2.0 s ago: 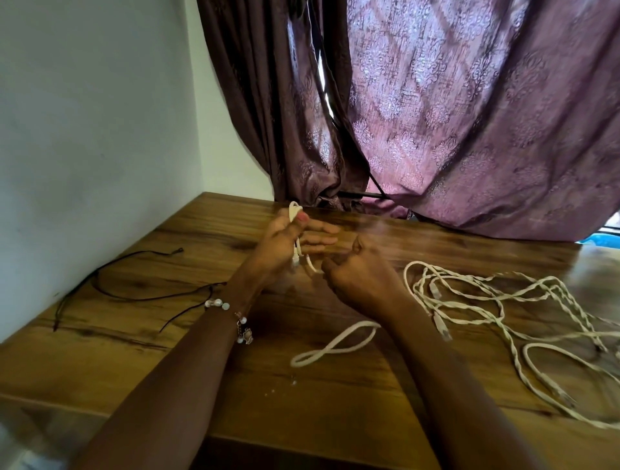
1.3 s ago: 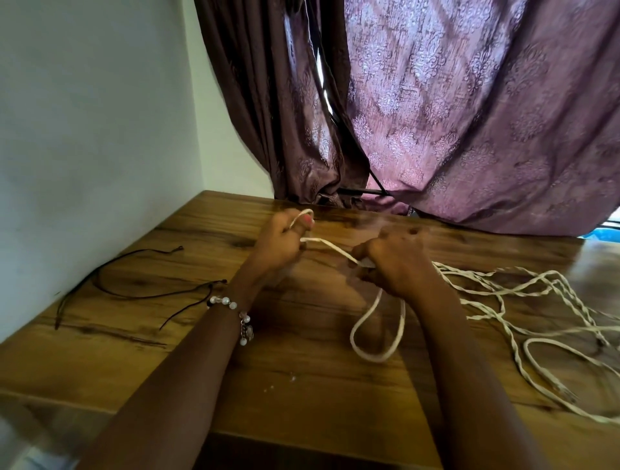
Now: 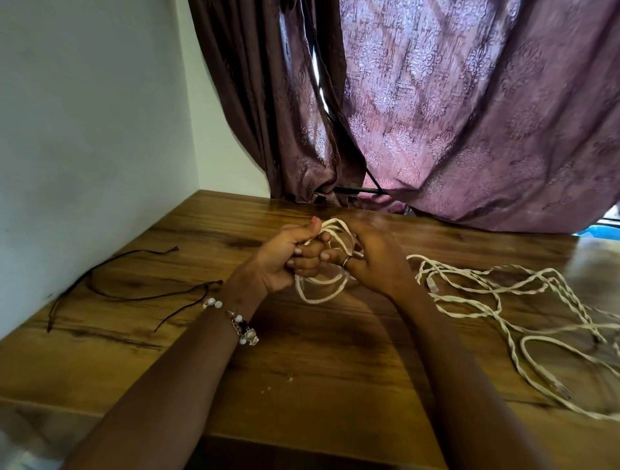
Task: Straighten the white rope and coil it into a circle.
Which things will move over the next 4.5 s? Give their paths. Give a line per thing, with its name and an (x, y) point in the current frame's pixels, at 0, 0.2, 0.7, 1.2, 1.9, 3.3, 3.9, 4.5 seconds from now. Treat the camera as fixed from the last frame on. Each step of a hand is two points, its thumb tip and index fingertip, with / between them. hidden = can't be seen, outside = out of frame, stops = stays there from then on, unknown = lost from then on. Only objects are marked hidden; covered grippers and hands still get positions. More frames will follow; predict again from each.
white rope (smooth cable): (325, 262) (328, 261) (337, 258) (337, 260) (305, 215) (334, 259) (329, 266) (316, 239)
left hand: (319, 218)/(327, 239) (322, 218)/(323, 240) (326, 217)/(326, 243) (330, 230)/(324, 253) (268, 189)/(282, 192) (320, 222)/(312, 244) (327, 228)/(331, 241) (290, 202)/(293, 221)
right hand: (321, 251)/(327, 224) (339, 239)/(337, 235) (345, 236)/(349, 261) (372, 224)/(367, 222) (364, 252)/(363, 235) (357, 230)/(348, 218) (334, 239)/(336, 236) (347, 263)/(343, 245)

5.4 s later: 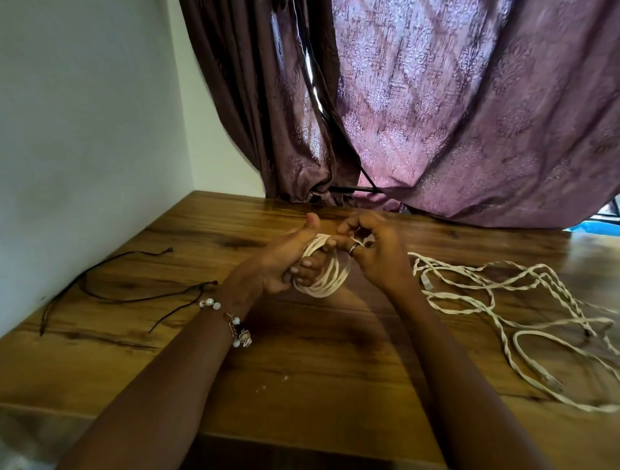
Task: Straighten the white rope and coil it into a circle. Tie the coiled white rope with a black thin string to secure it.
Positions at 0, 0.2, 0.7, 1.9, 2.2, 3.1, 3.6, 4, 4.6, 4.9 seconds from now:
white rope (smooth cable): (322, 266) (320, 278) (329, 267) (296, 284) (298, 287) (301, 289) (313, 275) (341, 264) (345, 265) (345, 277)
short thin black string: (175, 309) (175, 309) (175, 309) hidden hidden (207, 317) (225, 265) (297, 246) (306, 247) (302, 232)
long thin black string: (137, 298) (137, 298) (137, 298) (137, 298) (137, 298) (146, 289) (173, 294) stops
left hand: (319, 216)/(327, 251) (324, 218)/(321, 252) (325, 224)/(325, 240) (207, 287)/(205, 291) (207, 291)/(195, 296) (218, 305)/(202, 301) (241, 259)/(247, 258) (301, 242)/(304, 241) (314, 235)/(315, 230) (299, 222)/(297, 222)
right hand: (330, 239)/(340, 231) (323, 237)/(316, 242) (342, 223)/(331, 242) (296, 246)/(297, 254) (297, 248)/(298, 256) (301, 250)/(303, 263) (317, 235)/(317, 245) (349, 228)/(347, 237) (349, 232)/(344, 240) (346, 242)/(335, 247)

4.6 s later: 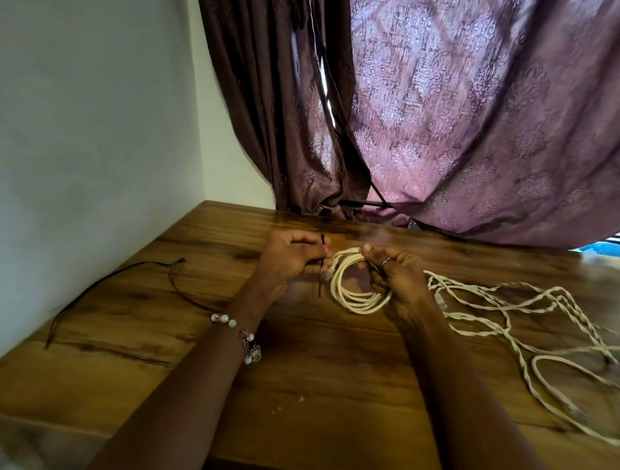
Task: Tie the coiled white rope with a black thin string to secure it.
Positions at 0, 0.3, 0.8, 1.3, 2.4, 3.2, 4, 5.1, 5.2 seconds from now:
white rope (smooth cable): (358, 281) (359, 293) (354, 304) (341, 292) (338, 294) stops
short thin black string: (322, 264) (318, 248) (331, 262) (343, 274) hidden (341, 254) (335, 254) stops
left hand: (328, 250)/(329, 245) (313, 237)/(311, 236) (333, 259)/(333, 254) (330, 264)/(337, 266) (326, 255)/(331, 255) (334, 260)/(338, 252) (332, 255)/(334, 248) stops
right hand: (363, 248)/(358, 256) (361, 258)/(349, 262) (356, 266)/(340, 268) (345, 261)/(339, 259) (335, 269)/(332, 266) (344, 262)/(345, 253) (337, 260)/(338, 258) stops

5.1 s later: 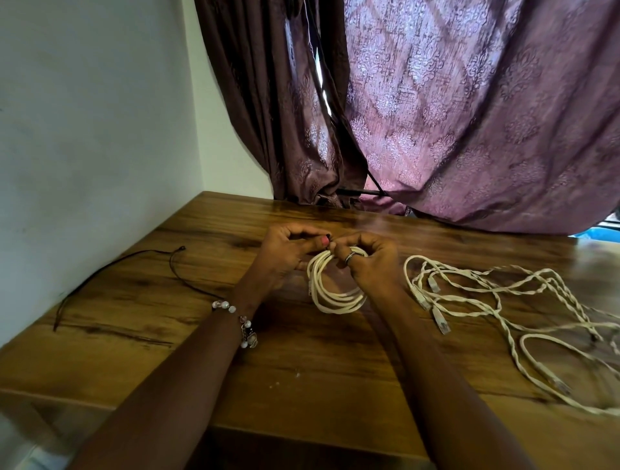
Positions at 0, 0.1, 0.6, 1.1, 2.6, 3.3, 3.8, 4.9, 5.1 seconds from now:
short thin black string: (329, 239) (329, 239) (330, 240) (330, 241) (331, 255) (334, 255) (329, 257) (347, 243) (345, 242)
left hand: (328, 242)/(329, 233) (328, 241)/(328, 233) (328, 242)/(329, 234) (328, 244)/(330, 236) (329, 240)/(330, 238) (330, 227)/(330, 232) (320, 223)/(322, 227) (341, 237)/(347, 242) (341, 237)/(341, 239)
right hand: (332, 245)/(334, 246) (335, 244)/(335, 247) (335, 244)/(335, 246) (333, 246)/(334, 247) (332, 249)/(340, 244) (330, 242)/(328, 242) (324, 242)/(323, 250) (351, 237)/(351, 232) (349, 235)/(346, 230)

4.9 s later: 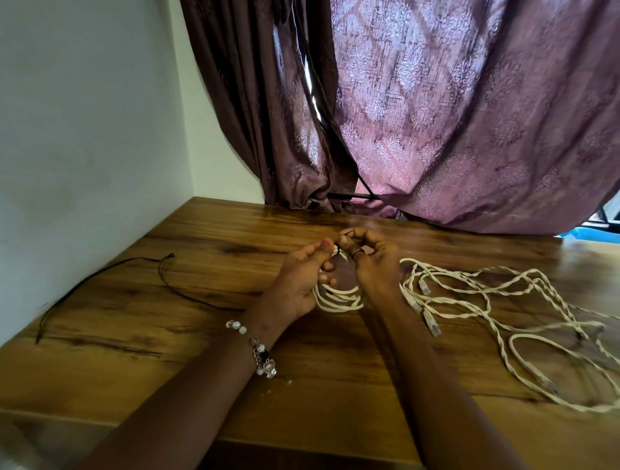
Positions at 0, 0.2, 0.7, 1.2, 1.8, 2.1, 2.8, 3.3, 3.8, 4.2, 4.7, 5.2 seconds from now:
white rope (smooth cable): (337, 283) (333, 285) (339, 283) (338, 283) (336, 286) (339, 288) (330, 288) (311, 283) (318, 278) (314, 270) (322, 269) (330, 270)
short thin black string: (338, 247) (336, 246) (351, 246) (347, 245) (348, 251) (355, 253) (333, 252) (328, 249) (324, 246) (319, 237) (327, 237) (331, 237)
left hand: (332, 242)/(338, 247) (332, 242)/(332, 243) (345, 244)/(346, 247) (338, 245)/(344, 246) (340, 247)/(344, 252) (348, 253)/(350, 260) (325, 257)/(332, 249) (318, 249)/(320, 245) (321, 244)/(325, 243) (319, 243)/(319, 235) (323, 238)/(323, 231) (329, 236)/(330, 229)
right hand: (342, 241)/(341, 236) (340, 240)/(336, 234) (354, 237)/(352, 230) (352, 237)/(349, 231) (354, 241)/(348, 231) (359, 241)/(355, 234) (341, 249)/(328, 238) (325, 254)/(313, 247) (333, 246)/(327, 239) (319, 256)/(318, 245) (343, 247)/(325, 254) (338, 261)/(331, 259)

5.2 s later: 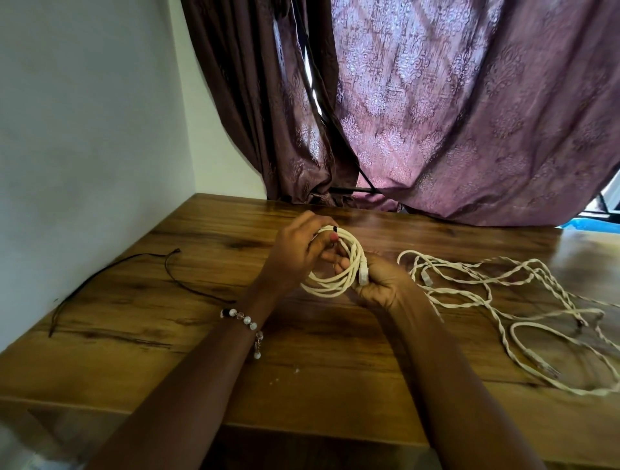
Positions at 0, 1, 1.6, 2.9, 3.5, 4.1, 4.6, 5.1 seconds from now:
short thin black string: (335, 230) (342, 240) (339, 246) (338, 257) stops
left hand: (333, 228)/(334, 222) (338, 240)/(341, 232) (340, 262)/(332, 237) (342, 272)/(331, 242) (344, 272)/(332, 243) (345, 273)/(331, 245) (344, 272)/(330, 244) (350, 267)/(332, 239)
right hand: (341, 253)/(335, 251) (345, 249)/(337, 244) (347, 240)/(344, 239) (345, 257)/(340, 247) stops

